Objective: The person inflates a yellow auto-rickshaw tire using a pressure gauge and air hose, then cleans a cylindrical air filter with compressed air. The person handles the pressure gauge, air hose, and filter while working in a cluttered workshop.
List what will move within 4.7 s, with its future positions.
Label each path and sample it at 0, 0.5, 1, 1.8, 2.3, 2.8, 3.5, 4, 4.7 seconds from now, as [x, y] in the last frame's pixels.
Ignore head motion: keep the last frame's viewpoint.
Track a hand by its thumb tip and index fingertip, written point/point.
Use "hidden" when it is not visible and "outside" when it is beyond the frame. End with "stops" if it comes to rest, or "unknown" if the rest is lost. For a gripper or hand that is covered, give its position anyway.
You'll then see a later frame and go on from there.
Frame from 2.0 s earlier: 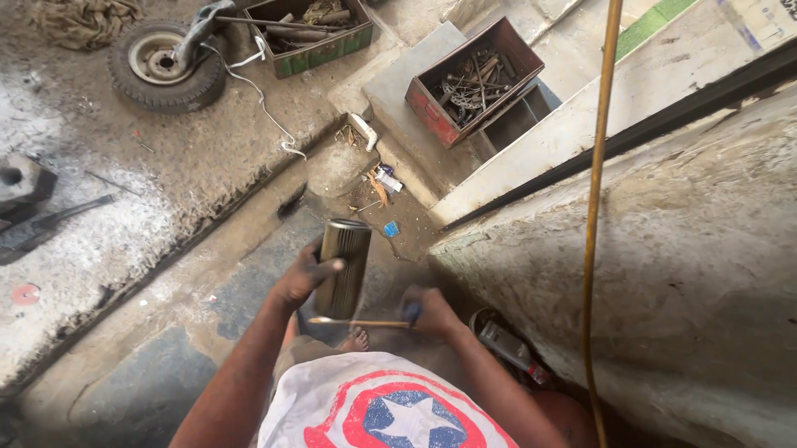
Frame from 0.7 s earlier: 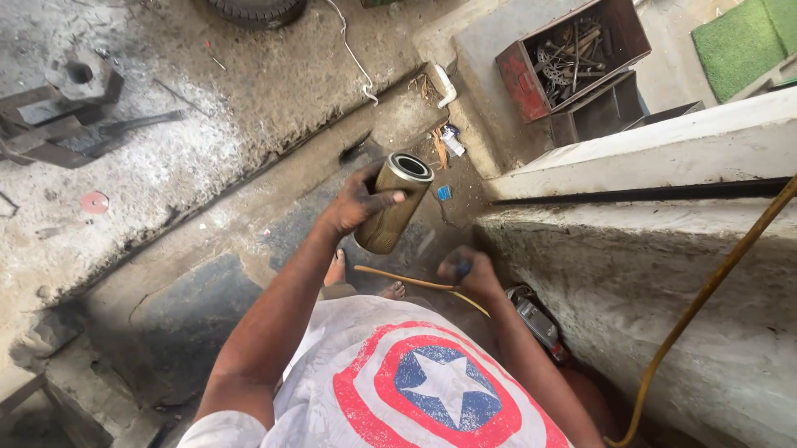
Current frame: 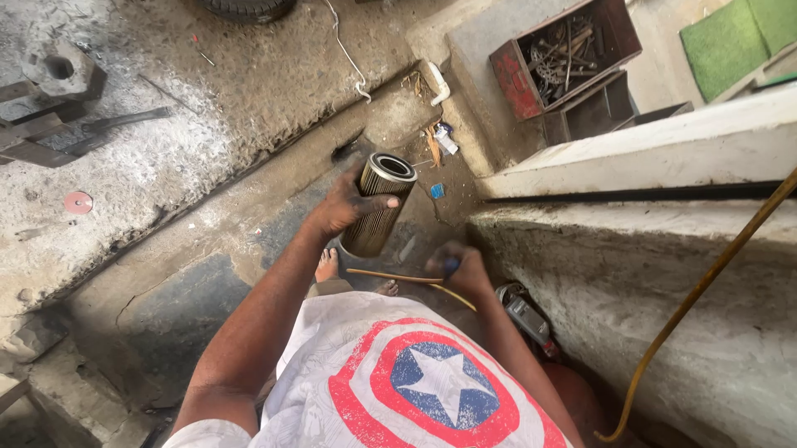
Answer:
cylindrical pleated air filter: [377, 205] [358, 221] [378, 229] [452, 191] [490, 224] [494, 223] [465, 199] [418, 184] [351, 238]
blue air blow gun with yellow hose: [450, 265] [429, 273] [430, 285] [477, 307] [490, 317] [490, 314] [498, 265] [469, 250] [432, 250]
left hand: [392, 205]/[384, 162] [342, 165]/[396, 172] [400, 191]/[385, 182] [428, 222]/[432, 224] [454, 254]/[469, 248] [460, 253]/[469, 255] [427, 229]/[442, 226] [376, 215]/[397, 209] [337, 174]/[365, 169]
right hand: [428, 272]/[433, 267] [420, 278]/[425, 270] [430, 285]/[430, 275] [477, 304]/[476, 295] [486, 310]/[489, 303] [488, 308]/[491, 298] [476, 280]/[478, 272] [441, 273]/[444, 268] [416, 268]/[419, 260]

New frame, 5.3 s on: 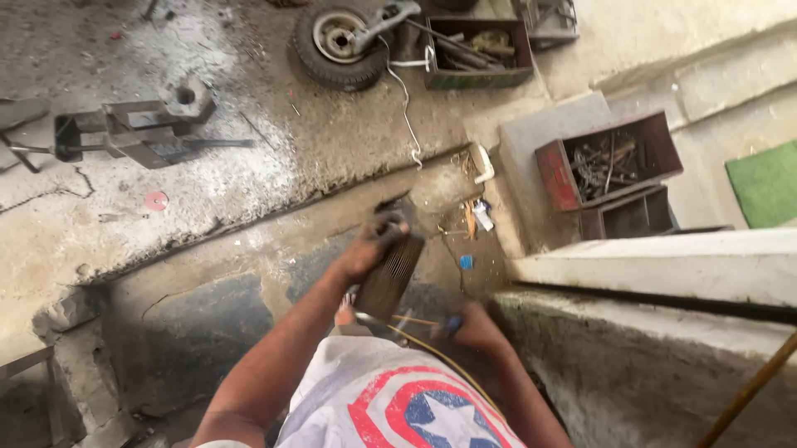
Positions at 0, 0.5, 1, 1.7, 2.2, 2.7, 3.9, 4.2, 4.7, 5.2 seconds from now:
cylindrical pleated air filter: [390, 274] [404, 256] [382, 253] [377, 258] [383, 257] [388, 274] [389, 273] [381, 278] [373, 265] [375, 256]
blue air blow gun with yellow hose: [450, 325] [423, 317] [420, 308] [420, 309] [422, 309] [424, 314] stops
left hand: [394, 216]/[397, 213] [393, 240]/[387, 220] [364, 236]/[346, 237] [366, 241]/[350, 235] [370, 248]/[352, 237] [380, 267]/[365, 245] [380, 270]/[365, 242] [375, 261]/[356, 233] [364, 254]/[350, 231] [361, 253]/[348, 231]
right hand: [439, 325]/[450, 314] [410, 326]/[411, 325] [412, 316]/[424, 305] [412, 318]/[423, 303] [416, 317]/[424, 312] [419, 322]/[423, 317] [419, 322]/[420, 317] [414, 333]/[423, 321] [417, 329]/[424, 324] [418, 323]/[422, 315]

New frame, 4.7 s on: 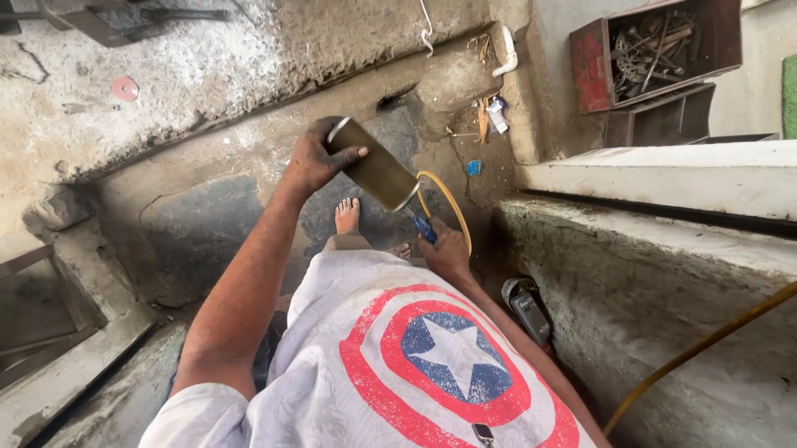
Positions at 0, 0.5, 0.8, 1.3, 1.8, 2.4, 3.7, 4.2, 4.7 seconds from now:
cylindrical pleated air filter: [374, 164] [377, 154] [367, 151] [343, 144] [343, 144] [372, 180] [358, 161] [338, 153] [341, 154]
left hand: [363, 152]/[347, 123] [360, 150]/[344, 122] [349, 145]/[332, 121] [324, 123]/[308, 117] [319, 120]/[307, 120] [353, 172]/[349, 146] [345, 156]/[330, 118] [320, 127]/[307, 110] [315, 120]/[307, 130]
right hand: [421, 236]/[428, 230] [423, 230]/[427, 221] [420, 229]/[426, 224] [417, 228]/[422, 223] [416, 228]/[423, 224] [408, 234]/[412, 227] [404, 235]/[408, 228] [405, 239]/[410, 234] [415, 243]/[418, 237]

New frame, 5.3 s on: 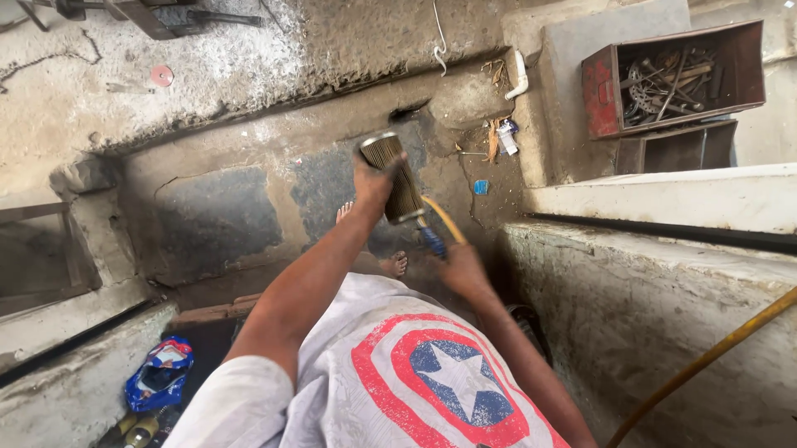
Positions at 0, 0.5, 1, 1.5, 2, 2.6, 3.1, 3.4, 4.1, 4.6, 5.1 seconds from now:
cylindrical pleated air filter: [394, 178] [451, 195] [447, 200] [445, 200] [419, 172] [445, 210] [460, 212] [460, 230] [465, 264] [492, 319] [477, 256]
blue air blow gun with yellow hose: [432, 240] [455, 290] [465, 287] [467, 278] [458, 250] [469, 283] [481, 316] [484, 341] [497, 365] [518, 418] [465, 320]
left hand: [402, 155]/[367, 142] [476, 196]/[471, 155] [461, 195]/[466, 162] [456, 189]/[466, 170] [433, 162]/[443, 143] [438, 192]/[455, 188] [454, 187]/[479, 204] [466, 212]/[476, 217] [474, 246]/[474, 256] [503, 303]/[499, 309] [472, 238]/[479, 226]
right hand: [434, 254]/[445, 247] [464, 277]/[470, 267] [465, 283]/[471, 267] [461, 270]/[466, 267] [438, 260]/[450, 254] [415, 242]/[430, 230] [506, 400]/[498, 389] outside outside outside [444, 330]/[448, 328]

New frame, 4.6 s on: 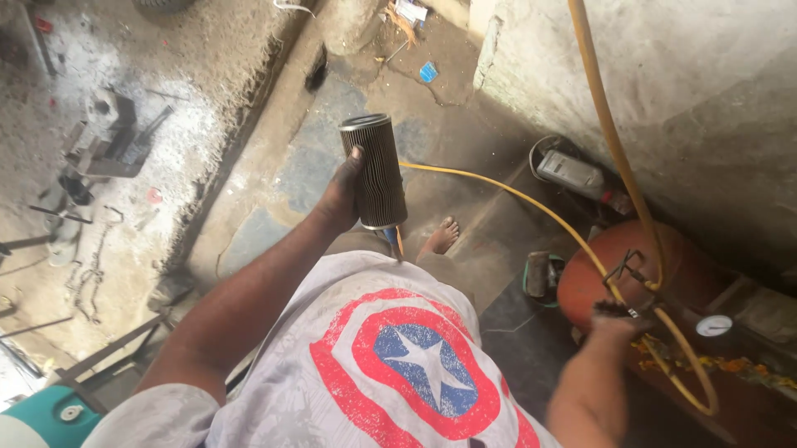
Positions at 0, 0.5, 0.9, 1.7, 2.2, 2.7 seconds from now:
cylindrical pleated air filter: [375, 172] [319, 130] [183, 103] outside outside hidden
blue air blow gun with yellow hose: [391, 235] [382, 194] [340, 14] outside hidden hidden
left hand: [354, 148]/[387, 159] [282, 117]/[310, 104] [141, 100]/[181, 83] outside outside outside
right hand: [665, 293]/[632, 282] [401, 220]/[413, 217] [338, 64]/[351, 41] outside outside outside

